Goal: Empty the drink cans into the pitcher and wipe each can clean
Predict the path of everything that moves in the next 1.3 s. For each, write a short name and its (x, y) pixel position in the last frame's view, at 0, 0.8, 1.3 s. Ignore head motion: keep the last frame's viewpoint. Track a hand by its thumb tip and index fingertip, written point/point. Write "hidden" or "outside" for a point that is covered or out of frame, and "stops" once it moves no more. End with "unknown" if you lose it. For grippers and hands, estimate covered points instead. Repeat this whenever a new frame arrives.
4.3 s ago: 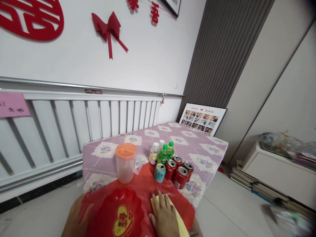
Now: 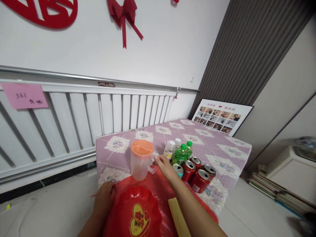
clear plastic pitcher with orange lid: (141, 160) (145, 161) (140, 203)
right hand: (155, 156)/(153, 161) (166, 156)/(167, 166) (163, 195)/(163, 208)

